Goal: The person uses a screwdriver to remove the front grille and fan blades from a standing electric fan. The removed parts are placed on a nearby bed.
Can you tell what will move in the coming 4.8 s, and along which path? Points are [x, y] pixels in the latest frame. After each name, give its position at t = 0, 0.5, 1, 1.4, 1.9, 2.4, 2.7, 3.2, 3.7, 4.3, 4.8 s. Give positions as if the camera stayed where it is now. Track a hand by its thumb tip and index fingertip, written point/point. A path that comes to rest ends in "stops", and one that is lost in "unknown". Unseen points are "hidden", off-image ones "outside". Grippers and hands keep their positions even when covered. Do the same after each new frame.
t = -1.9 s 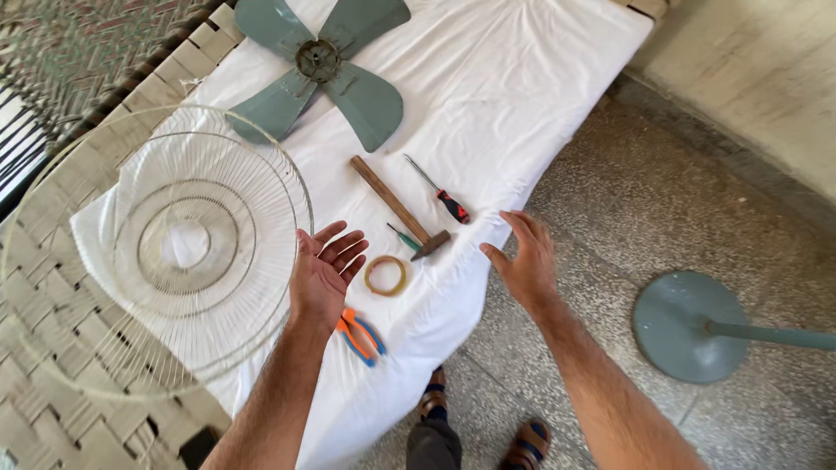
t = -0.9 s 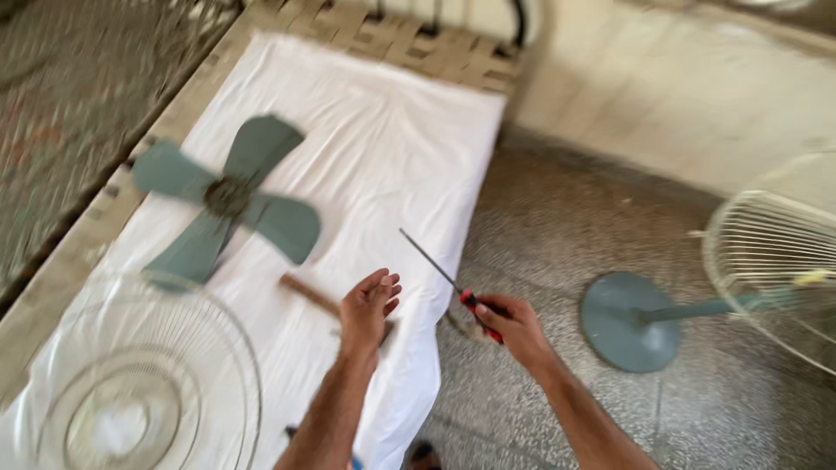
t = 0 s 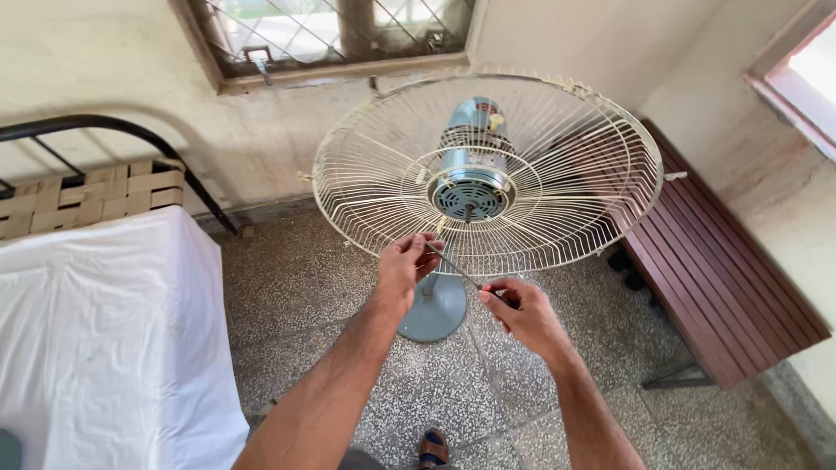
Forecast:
red and black screwdriver: [475, 285] [468, 241] [455, 224] [454, 225] [467, 229] [466, 235] [471, 236] [484, 228] [479, 238] [496, 253] [490, 237]
left hand: [419, 239]/[431, 238] [457, 201]/[465, 199] [455, 192]/[461, 193] [453, 195]/[459, 196] [457, 196]/[460, 193] [442, 202]/[439, 182] [445, 201]/[441, 182] [455, 192]/[448, 179] [456, 190]/[457, 185] [496, 203]/[499, 202] [499, 194]/[499, 188]
right hand: [482, 301]/[486, 301] [475, 253]/[457, 261] [466, 241]/[446, 247] [461, 241]/[442, 245] [459, 247]/[451, 252] [471, 252]/[454, 248] [476, 247]/[454, 252] [483, 247]/[474, 253] [479, 241]/[466, 237] [485, 261]/[485, 258] [493, 255]/[485, 248]

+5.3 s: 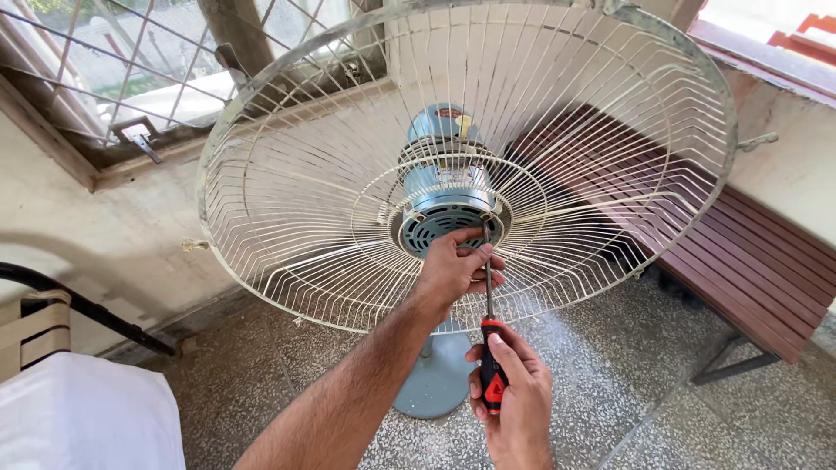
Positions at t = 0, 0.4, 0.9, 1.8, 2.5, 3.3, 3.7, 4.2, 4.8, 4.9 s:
red and black screwdriver: [490, 324] [493, 323] [498, 317] [508, 318] [505, 320] [503, 319] [515, 319] [520, 318] [529, 350] [523, 356]
left hand: [488, 245]/[487, 233] [489, 243]/[487, 233] [495, 240]/[493, 229] [497, 237]/[494, 226] [499, 242]/[493, 229] [471, 226]/[490, 199] [470, 230]/[487, 203] [465, 231]/[488, 203] [480, 276]/[485, 257] [486, 295]/[486, 292]
right hand: [498, 340]/[488, 324] [500, 335]/[487, 322] [505, 326]/[479, 317] [524, 330]/[486, 324] [522, 333]/[482, 322] [521, 328]/[483, 321] [517, 327]/[493, 332] [535, 329]/[499, 322] [542, 367]/[511, 365] [539, 368]/[506, 366]

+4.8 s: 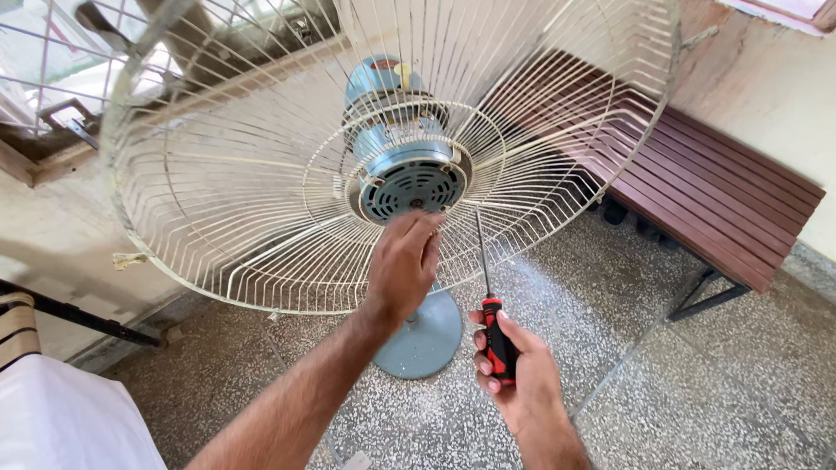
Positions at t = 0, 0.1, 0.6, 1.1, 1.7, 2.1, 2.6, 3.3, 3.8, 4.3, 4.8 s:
red and black screwdriver: [491, 304] [486, 311] [475, 299] [474, 298] [477, 296] [476, 292] [475, 292] [470, 299] [490, 292] [433, 303] [463, 306]
left hand: [438, 235]/[441, 215] [448, 254]/[449, 251] [452, 230]/[458, 223] [451, 229]/[458, 222] [457, 241]/[451, 238] [431, 181]/[454, 150] [423, 188]/[451, 156] [418, 192]/[451, 155] [360, 224]/[359, 209] [390, 228]/[403, 226] [412, 209]/[429, 208]
right hand: [504, 319]/[475, 321] [502, 320]/[471, 322] [486, 312]/[462, 314] [483, 310]/[462, 313] [490, 297]/[456, 302] [492, 291]/[467, 320] [486, 294]/[472, 327] [470, 315]/[474, 303] [492, 315]/[486, 313] [454, 314]/[427, 321] [477, 319]/[453, 323]

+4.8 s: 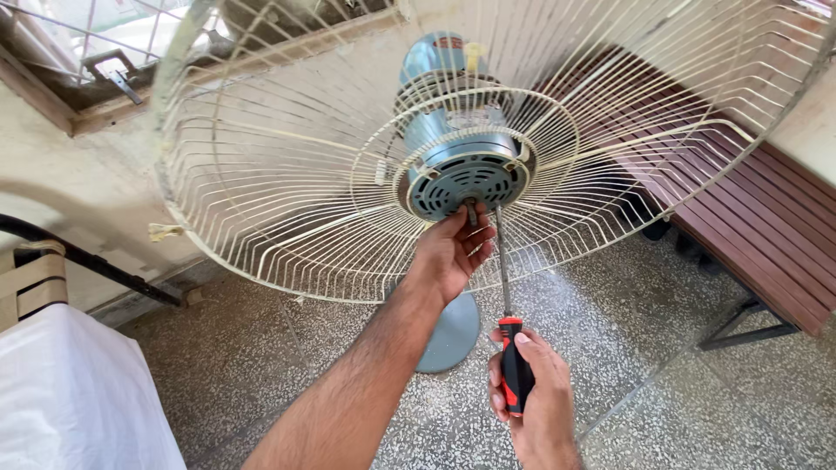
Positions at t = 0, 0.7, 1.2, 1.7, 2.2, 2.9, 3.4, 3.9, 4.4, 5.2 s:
red and black screwdriver: [509, 321] [518, 311] [481, 302] [472, 301] [462, 291] [440, 295] [441, 293] [432, 282] [444, 290] [429, 298]
left hand: [462, 208]/[480, 209] [454, 209]/[463, 227] [426, 204]/[431, 201] [429, 195]/[434, 193] [429, 189]/[432, 187] [429, 193]/[434, 189] [432, 193]/[440, 191] [432, 198]/[431, 189] [441, 204]/[438, 193] [442, 214]/[448, 211]
right hand: [526, 338]/[496, 338] [536, 329]/[512, 329] [498, 316]/[472, 318] [484, 314]/[463, 314] [469, 303]/[462, 301] [455, 316]/[426, 303] [445, 315]/[432, 300] [448, 294]/[437, 286] [446, 296]/[446, 293] [425, 316]/[429, 306]

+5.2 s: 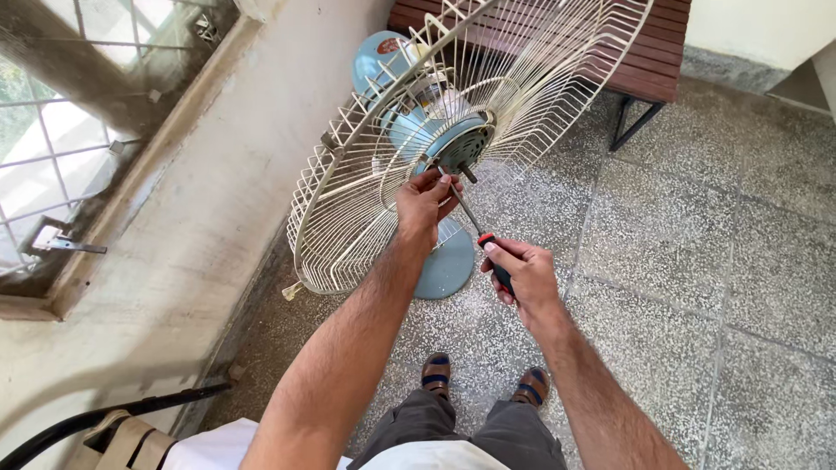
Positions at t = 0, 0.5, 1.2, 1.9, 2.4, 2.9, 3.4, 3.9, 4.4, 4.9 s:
left hand: [446, 178]/[445, 173] [447, 180]/[443, 173] [449, 177]/[446, 171] [439, 175]/[432, 169] [431, 173]/[424, 169] [431, 177]/[424, 170] [432, 177]/[424, 169] [433, 178]/[425, 169] [429, 176]/[424, 169] [424, 172]/[421, 171]
right hand: [491, 249]/[484, 243] [500, 245]/[480, 249] [500, 246]/[498, 231] [495, 244]/[491, 234] [499, 243]/[494, 232] [500, 249]/[503, 220] [492, 250]/[490, 234] [491, 251]/[487, 238] [490, 255]/[482, 254] [496, 249]/[479, 258]

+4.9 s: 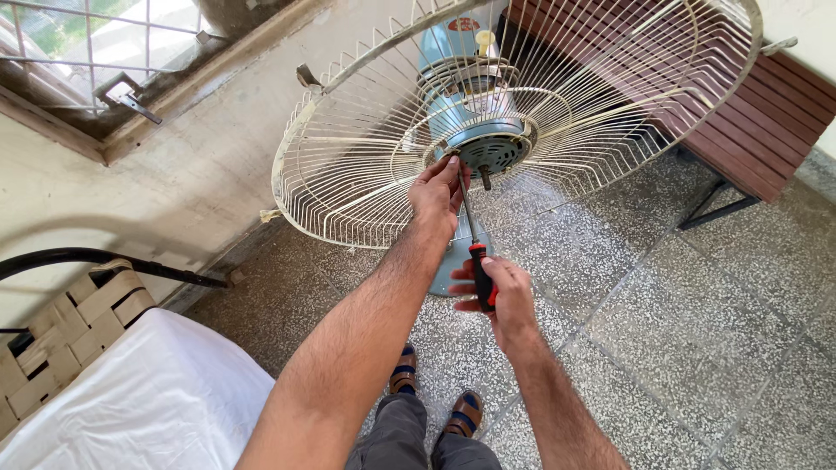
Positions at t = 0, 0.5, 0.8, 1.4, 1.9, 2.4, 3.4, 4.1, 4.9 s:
red and black screwdriver: [477, 247] [483, 246] [490, 245] [480, 243] [476, 246] [483, 246] [478, 247] [488, 250] [505, 250]
left hand: [454, 161]/[453, 159] [454, 163]/[456, 159] [453, 162]/[455, 158] [452, 163]/[453, 158] [450, 164]/[453, 160] [451, 160]/[454, 161] [450, 159]/[458, 160] [441, 165]/[453, 172] [434, 167]/[451, 171]
right hand: [489, 262]/[470, 264] [497, 256]/[474, 262] [491, 263]/[497, 250] [478, 260]/[487, 258] [486, 262]/[469, 262] [490, 259]/[482, 255] [474, 270]/[488, 260] [486, 273]/[498, 263] [500, 270]/[512, 259]

